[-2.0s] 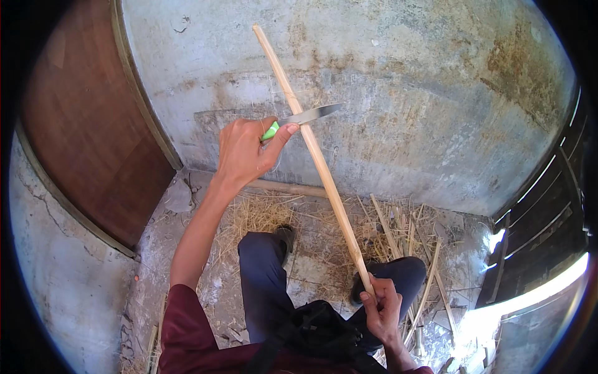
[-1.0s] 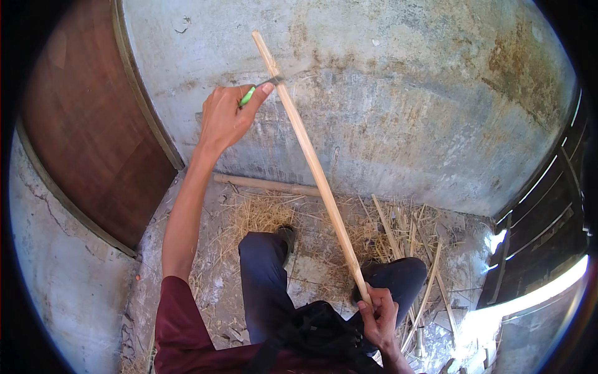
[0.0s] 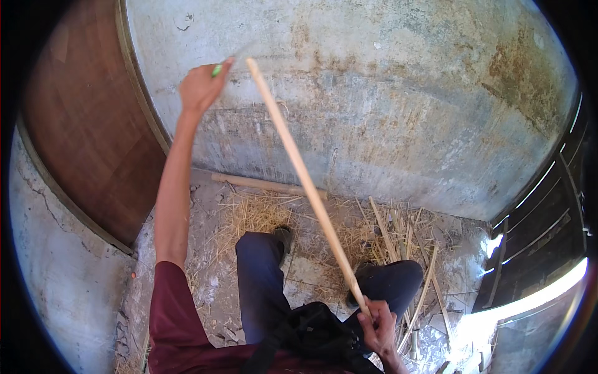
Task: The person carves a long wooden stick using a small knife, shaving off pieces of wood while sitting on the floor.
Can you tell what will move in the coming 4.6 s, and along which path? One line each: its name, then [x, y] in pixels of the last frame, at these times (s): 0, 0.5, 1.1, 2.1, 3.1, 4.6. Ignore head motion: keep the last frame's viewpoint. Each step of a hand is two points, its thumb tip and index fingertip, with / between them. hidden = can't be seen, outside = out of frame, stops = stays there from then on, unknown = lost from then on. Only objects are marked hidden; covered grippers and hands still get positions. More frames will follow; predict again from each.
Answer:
long wooden stick: [307, 184] [339, 169] [344, 191] [310, 184] [320, 167] [345, 184]
small green-handled knife: [227, 63] [252, 149] [321, 183] [333, 186] [327, 179] [343, 198]
left hand: [234, 63]/[213, 89] [260, 153]/[247, 157] [325, 195]/[333, 192] [326, 199]/[330, 185] [322, 199]/[324, 167] [334, 206]/[339, 210]
right hand: [359, 316]/[366, 304] [368, 286]/[372, 273] [359, 246]/[360, 234] [336, 217]/[337, 211] [323, 187]/[325, 186] [349, 207]/[351, 201]

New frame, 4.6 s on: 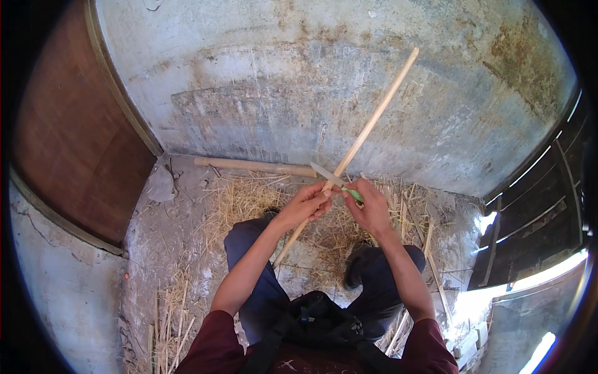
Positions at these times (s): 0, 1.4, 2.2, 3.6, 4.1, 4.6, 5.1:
small green-handled knife: [340, 183] [336, 191] [337, 190] [337, 191] [336, 190] [335, 186] [358, 171]
right hand: [348, 193]/[350, 187] [339, 198]/[344, 198] [342, 196]/[345, 197] [341, 197]/[345, 198] [339, 196]/[343, 198] [338, 194]/[344, 196] [357, 179]/[362, 182]

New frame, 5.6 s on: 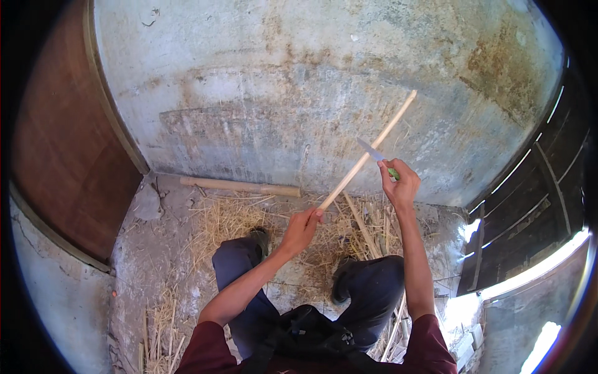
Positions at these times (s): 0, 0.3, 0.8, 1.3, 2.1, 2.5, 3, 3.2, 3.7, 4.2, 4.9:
long wooden stick: [340, 187] [336, 180] [325, 171] [327, 181] [346, 188] [371, 176] [330, 192] [332, 194] [324, 191] stops
small green-handled knife: [382, 161] [353, 179] [323, 188] [389, 169] [377, 172] [390, 176] [347, 188] [352, 185] [331, 195] [329, 192] [319, 200]
left hand: [322, 209]/[320, 221] [318, 205]/[318, 215] [311, 200]/[310, 205] [315, 204]/[309, 213] [330, 220]/[324, 206] [318, 211]/[303, 190] [322, 218]/[323, 217] [318, 214]/[323, 219] [316, 211]/[319, 208] [314, 216]/[318, 206] [307, 204]/[316, 211]
right hand: [385, 163]/[389, 166] [355, 181]/[359, 183] [325, 197]/[332, 193] [379, 165]/[387, 162] [359, 172]/[364, 166] [372, 173]/[379, 169] [329, 193]/[333, 186] [332, 192]/[337, 183] [328, 198]/[335, 193] [328, 197]/[333, 194] [320, 208]/[322, 205]

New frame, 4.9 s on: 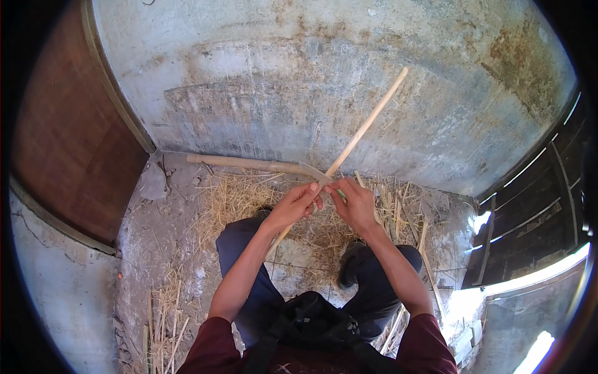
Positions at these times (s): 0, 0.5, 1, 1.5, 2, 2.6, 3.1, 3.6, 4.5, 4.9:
long wooden stick: [334, 169] [335, 171] [334, 170] [336, 168] [335, 171] [335, 169] [337, 164] [340, 166] [345, 170] [318, 182]
small green-handled knife: [330, 182] [321, 188] [320, 184] [329, 179] [325, 184] [327, 180] [335, 173] [389, 128] [382, 145] [340, 166]
left hand: [317, 187]/[326, 194] [318, 186]/[323, 206] [318, 184]/[321, 202] [319, 182]/[325, 198] [319, 185]/[322, 200] [322, 182]/[324, 198] [323, 181]/[321, 199] [323, 185]/[321, 202] [310, 181]/[313, 180] [321, 189]/[325, 191]
right hand: [330, 191]/[333, 188] [324, 197]/[328, 197] [325, 194]/[328, 194] [333, 188]/[335, 187] [328, 193]/[331, 193] [332, 189]/[334, 188] [339, 179]/[341, 178] [392, 131]/[395, 133] [362, 146]/[365, 143] [330, 171]/[336, 162]

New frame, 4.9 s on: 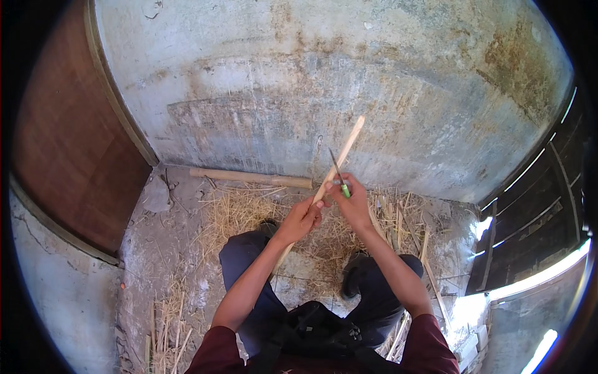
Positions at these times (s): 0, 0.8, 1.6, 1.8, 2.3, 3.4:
small green-handled knife: [341, 180] [367, 173] [345, 191] [345, 189] [349, 186] [341, 194]
left hand: [323, 202]/[327, 204] [320, 201]/[312, 224] [321, 200]/[312, 221] [322, 199]/[312, 221] [324, 201]/[315, 221] [323, 202]/[325, 216]
right hand: [331, 185]/[337, 176] [359, 178]/[369, 165] [344, 196]/[350, 195] [344, 196]/[350, 196] [353, 191]/[357, 191] [344, 199]/[349, 197]

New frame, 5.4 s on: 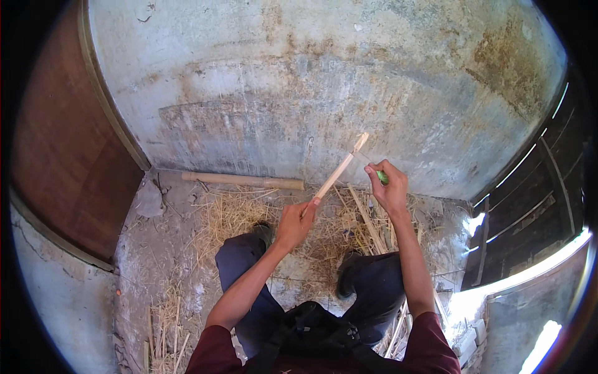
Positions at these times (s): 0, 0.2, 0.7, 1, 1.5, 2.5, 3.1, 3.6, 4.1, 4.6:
long wooden stick: [316, 198] [318, 201] [321, 202] [317, 204] [311, 197] [331, 166] [333, 211] [331, 228] [330, 208] [335, 189]
small green-handled knife: [371, 165] [360, 162] [366, 159] [388, 162] [404, 196] [397, 193] [377, 178] [400, 173] [365, 189] [320, 225]
left hand: [317, 201]/[311, 218] [319, 202]/[312, 217] [322, 203]/[316, 215] [319, 204]/[313, 218] [311, 197]/[307, 217] [341, 169]/[333, 176] [338, 218]/[338, 216] [319, 264]/[309, 243] [312, 244]/[309, 245] [315, 242]/[309, 222]
right hand: [369, 168]/[375, 170] [360, 166]/[368, 167] [366, 162]/[372, 163] [394, 149]/[397, 152] [398, 197]/[402, 196] [395, 199]/[400, 190] [362, 181]/[365, 173] [385, 172]/[385, 174] [365, 194]/[369, 185] [322, 235]/[328, 226]

